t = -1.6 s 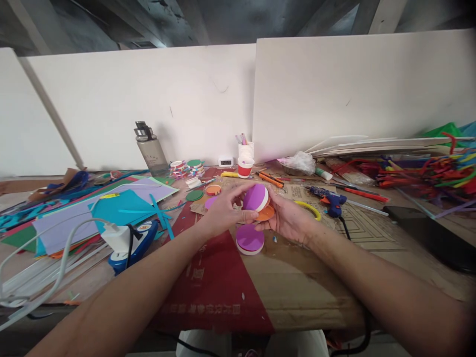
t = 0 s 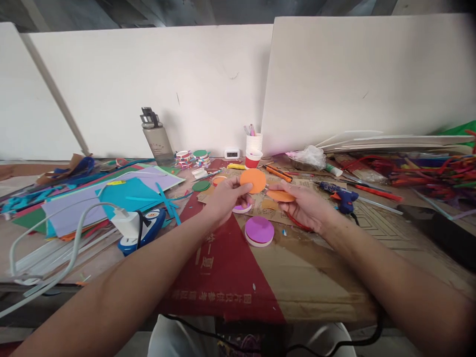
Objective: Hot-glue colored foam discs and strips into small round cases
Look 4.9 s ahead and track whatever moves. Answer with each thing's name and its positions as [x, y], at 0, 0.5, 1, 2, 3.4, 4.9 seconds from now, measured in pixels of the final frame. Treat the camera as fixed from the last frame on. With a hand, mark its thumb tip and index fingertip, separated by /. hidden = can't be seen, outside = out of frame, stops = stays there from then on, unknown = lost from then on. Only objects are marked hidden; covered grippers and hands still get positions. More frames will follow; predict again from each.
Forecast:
lavender and orange foam disc: [253, 180] [255, 184] [251, 189] [256, 195] [259, 196] [261, 197]
orange and lavender foam disc: [280, 195] [284, 179] [276, 186] [260, 193] [265, 194] hidden
left hand: [258, 186]/[252, 189] [255, 190]/[252, 185] [247, 172]/[261, 185] [252, 175]/[272, 187] [259, 183]/[273, 191] [251, 172]/[277, 193]
right hand: [276, 183]/[273, 188] [277, 185]/[273, 184] [271, 188]/[272, 196] [262, 208]/[251, 186] [260, 211]/[261, 180] [257, 212]/[257, 185]

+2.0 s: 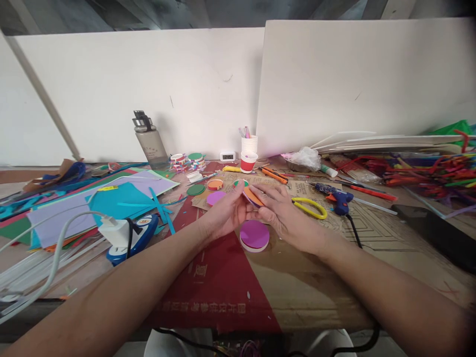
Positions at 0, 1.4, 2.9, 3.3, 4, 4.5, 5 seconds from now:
lavender and orange foam disc: [251, 199] [254, 200] [256, 201] [260, 196] [258, 198] [257, 200] [250, 197]
orange and lavender foam disc: [254, 197] [260, 198] hidden hidden [254, 198] [270, 186] [263, 194]
left hand: [246, 178]/[266, 191] [253, 187]/[267, 195] [245, 176]/[271, 196] [252, 188]/[268, 192] [250, 189]/[263, 190] [260, 199]/[257, 196] [248, 207]/[254, 184]
right hand: [256, 213]/[245, 190] [254, 216]/[255, 184] [252, 216]/[252, 188] [252, 212]/[256, 183] unknown

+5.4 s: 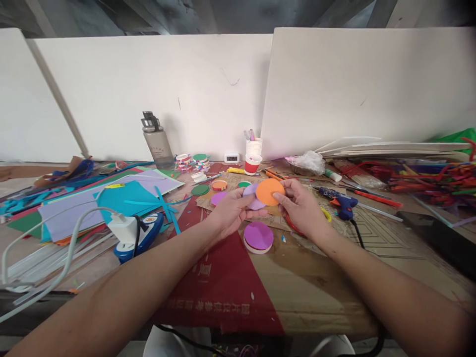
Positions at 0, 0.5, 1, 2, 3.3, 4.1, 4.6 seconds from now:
lavender and orange foam disc: [253, 197] [266, 208] [244, 188] [226, 180] [246, 191] [245, 186] [240, 183]
blue hot glue gun: [341, 201] [341, 201] [331, 188] [335, 177] [273, 185] [278, 181] [270, 188]
left hand: [257, 194]/[260, 191] [269, 203]/[271, 203] [244, 188]/[245, 183] [229, 180]/[228, 176] [247, 196]/[251, 188] [248, 193]/[251, 184] [244, 191]/[247, 182]
right hand: [274, 193]/[273, 189] [273, 202]/[265, 195] [322, 184]/[324, 182] [328, 182]/[339, 182] [272, 200]/[269, 185] [274, 197]/[271, 184] [269, 203]/[266, 189]

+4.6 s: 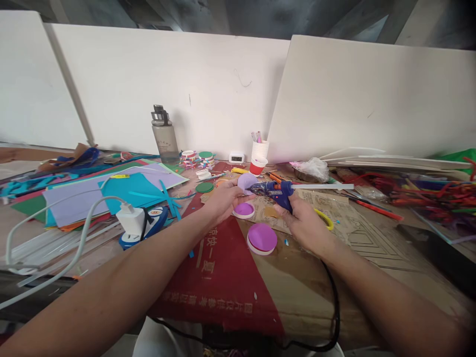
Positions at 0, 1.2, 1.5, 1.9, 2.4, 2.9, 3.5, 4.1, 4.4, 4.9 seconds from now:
lavender and orange foam disc: [247, 183] [254, 191] [252, 188] [247, 181] [254, 189] [255, 191] [254, 192] [247, 180] stops
blue hot glue gun: [279, 190] [285, 187] [289, 184] [286, 188] [290, 185] [288, 186] [282, 188] [285, 188] [284, 190] [281, 192]
left hand: [250, 192]/[254, 182] [258, 197]/[261, 189] [255, 195]/[259, 186] [251, 188]/[254, 179] [258, 196]/[261, 188] [260, 197]/[263, 191] [258, 195]/[260, 189] [252, 186]/[253, 179] [251, 187]/[254, 179] [252, 191]/[256, 180]
right hand: [275, 205]/[272, 191] [278, 201]/[276, 189] [282, 198]/[279, 191] [280, 201]/[278, 190] [282, 198]/[279, 186] [280, 200]/[278, 189] [277, 203]/[273, 192] [281, 202]/[278, 189] [281, 203]/[278, 194] [278, 206]/[276, 201]

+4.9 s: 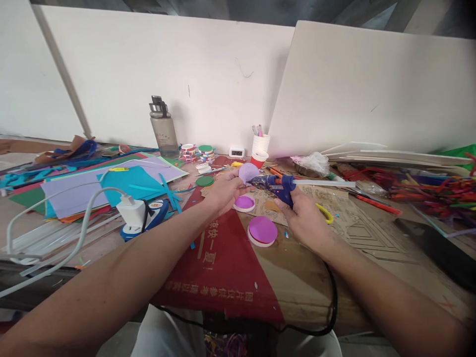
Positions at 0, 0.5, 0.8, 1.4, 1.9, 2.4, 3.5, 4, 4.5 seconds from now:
lavender and orange foam disc: [248, 174] [254, 180] [249, 174] [253, 176] [250, 173] [251, 174] [252, 177] [264, 180] [267, 182]
blue hot glue gun: [281, 185] [293, 177] [291, 179] [284, 183] [289, 180] [297, 176] [354, 190] [354, 202] [354, 202]
left hand: [252, 184]/[256, 174] [259, 185]/[261, 178] [254, 181]/[257, 172] [260, 185]/[262, 175] [252, 183]/[255, 174] [251, 183]/[256, 172] [251, 185]/[255, 175] [262, 189]/[270, 184] [264, 190]/[273, 190]
right hand: [278, 199]/[276, 195] [287, 191]/[285, 184] [286, 191]/[284, 185] [279, 197]/[275, 190] [282, 195]/[279, 190] [284, 188]/[288, 191] [343, 196]/[347, 204] [298, 187]/[291, 182] [274, 197]/[269, 195]

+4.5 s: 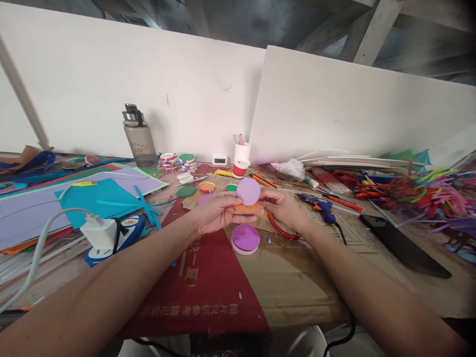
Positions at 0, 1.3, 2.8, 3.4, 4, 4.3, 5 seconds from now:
lavender and orange foam disc: [248, 191] [250, 201] hidden hidden hidden hidden hidden
orange and lavender foam disc: [248, 208] [253, 192] [254, 203] [254, 201] [253, 203] [251, 204] [261, 199]
left hand: [246, 199]/[254, 199] [249, 202]/[254, 200] [253, 201]/[252, 204] [261, 202]/[253, 204] [261, 204]/[251, 209] [258, 205]/[249, 209] [229, 176]/[226, 188]
right hand: [256, 205]/[252, 204] [267, 195]/[256, 193] [256, 201]/[262, 207] [255, 198]/[262, 206] [255, 196]/[260, 205] [252, 200]/[256, 207] [263, 196]/[261, 189]

